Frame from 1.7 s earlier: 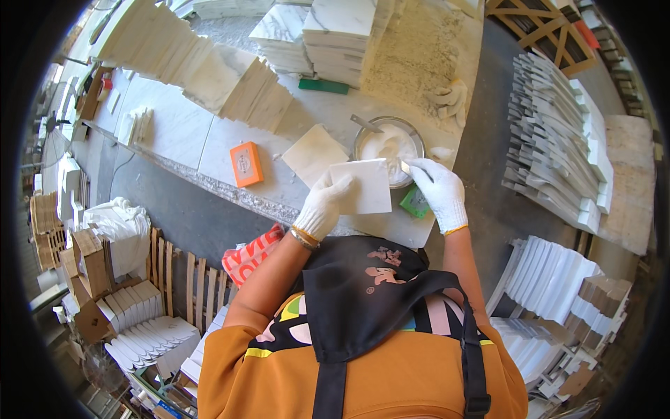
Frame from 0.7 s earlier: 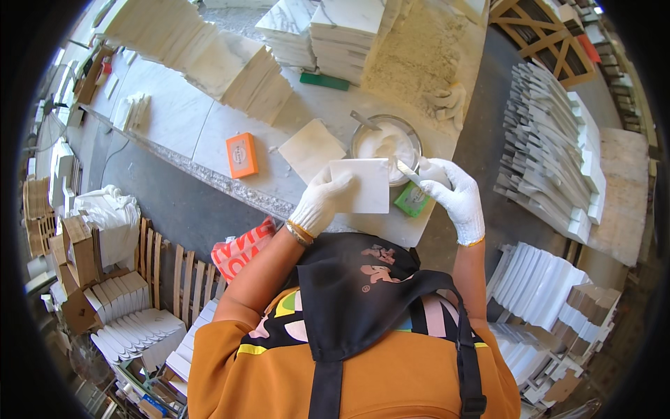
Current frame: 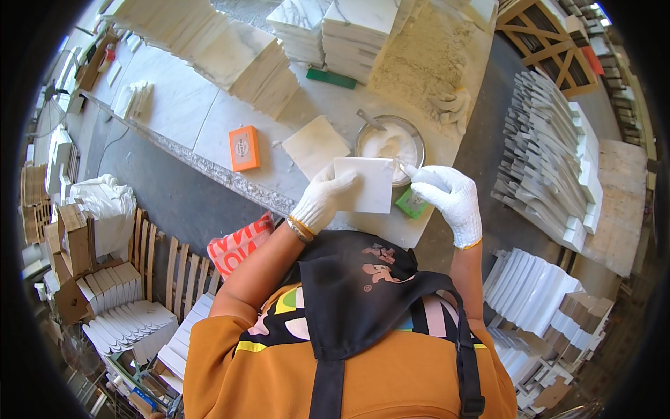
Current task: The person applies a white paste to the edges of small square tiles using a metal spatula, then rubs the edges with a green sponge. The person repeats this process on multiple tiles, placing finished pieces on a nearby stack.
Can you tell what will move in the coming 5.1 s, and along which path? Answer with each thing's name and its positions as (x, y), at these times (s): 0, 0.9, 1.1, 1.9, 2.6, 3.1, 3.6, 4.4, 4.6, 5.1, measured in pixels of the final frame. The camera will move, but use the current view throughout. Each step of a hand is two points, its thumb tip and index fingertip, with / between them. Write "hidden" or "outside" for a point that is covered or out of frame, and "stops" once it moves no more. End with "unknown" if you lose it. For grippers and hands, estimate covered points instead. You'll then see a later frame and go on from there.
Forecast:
white square marble tile: (362, 185) (362, 186) (362, 186) (359, 185) (356, 181) hidden hidden (369, 149) (378, 146) (372, 209)
flat metal spatula blade: (409, 172) (409, 172) (409, 172) (409, 172) (406, 168) (406, 162) (408, 163) (404, 173) (403, 172) (428, 206)
small white glue bottle: (425, 178) (424, 177) (426, 176) (437, 149) stops
right hand: (417, 187)/(420, 174) (418, 187)/(419, 174) (422, 186)/(423, 174) (431, 157)/(435, 145) (411, 176)/(414, 166) (414, 165)/(408, 159) (420, 174)/(417, 161) (410, 182)/(410, 167) (411, 186)/(413, 167) (435, 216)/(438, 210)

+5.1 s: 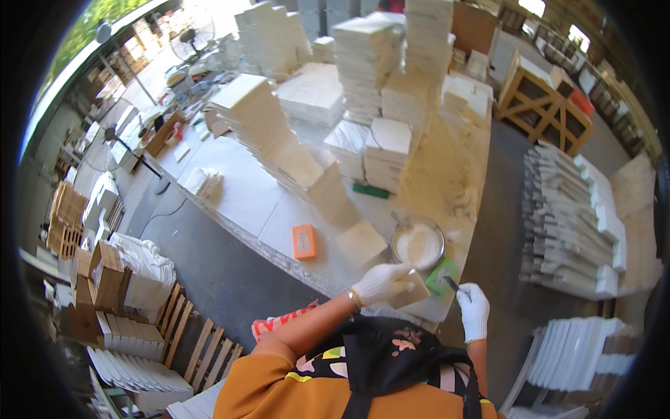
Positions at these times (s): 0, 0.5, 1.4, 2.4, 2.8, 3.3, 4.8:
white square marble tile: (405, 289) (426, 302) (425, 300) stops
flat metal spatula blade: (452, 285) (467, 307) (448, 301) (436, 302) (441, 296) (440, 297) (444, 309)
left hand: (412, 284)/(409, 273) (432, 295)/(432, 288) (425, 305)/(427, 277) (420, 321)/(422, 286) unknown
right hand: (460, 293)/(462, 288) (469, 317)/(472, 316) (455, 310)/(454, 303) (442, 315)/(439, 301) (451, 308)/(448, 295) (447, 309)/(443, 297) (445, 315)/(444, 304)

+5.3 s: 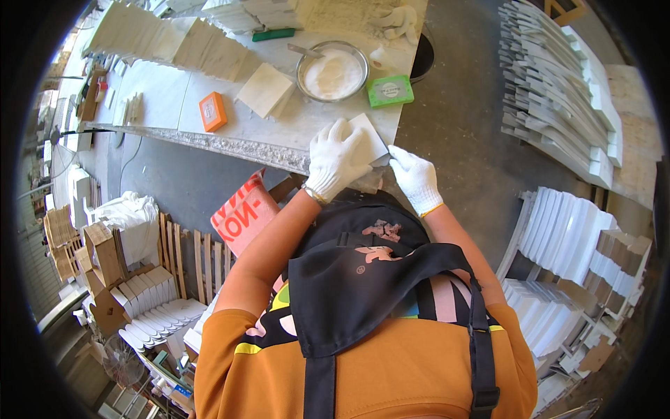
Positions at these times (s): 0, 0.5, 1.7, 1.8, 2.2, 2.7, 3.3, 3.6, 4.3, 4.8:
white square marble tile: (360, 142) (356, 144) (355, 137) (354, 137) (354, 136) (350, 136) (349, 137) (347, 138) (362, 146) (364, 141)
flat metal spatula blade: (389, 154) (391, 139) (357, 131) (357, 130) (362, 130) (360, 124) (363, 126) (351, 131) (418, 134) (419, 128)
left hand: (365, 169)/(361, 131) (354, 172)/(358, 133) (342, 140)/(346, 125) (341, 139)/(347, 125) (342, 139)/(346, 124) (343, 140)/(345, 126) (344, 141)/(345, 125) (345, 139)/(344, 124) (324, 138)/(335, 131) (322, 136)/(335, 128)
right hand: (392, 162)/(390, 148) (399, 155)/(397, 145) (383, 128)/(367, 120) (383, 128)/(367, 121) (385, 133)/(373, 121) (380, 136)/(372, 121) (381, 141)/(377, 124) (369, 147)/(365, 129) (425, 143)/(420, 141) (404, 153)/(404, 142)

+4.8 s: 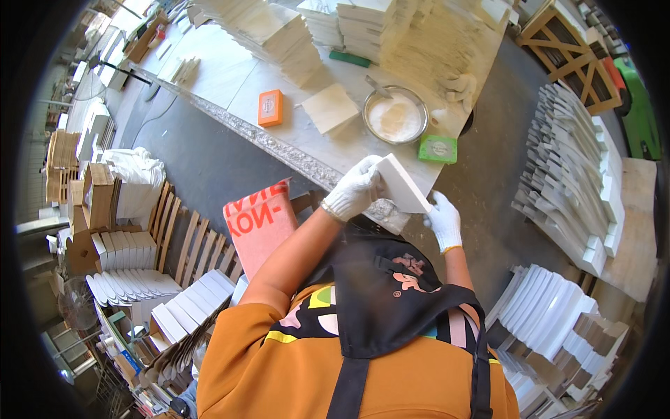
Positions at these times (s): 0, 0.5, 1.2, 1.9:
white square marble tile: (401, 185) (386, 177) (386, 173) (405, 184)
flat metal spatula blade: (455, 189) (457, 185) (401, 135) (406, 144)
left hand: (374, 170)/(385, 167) (374, 170)/(376, 162) (377, 175)/(382, 162) (400, 193)/(410, 182)
right hand: (428, 206)/(430, 195) (462, 201)/(465, 184) (404, 140)/(408, 136) (446, 175)/(454, 141)

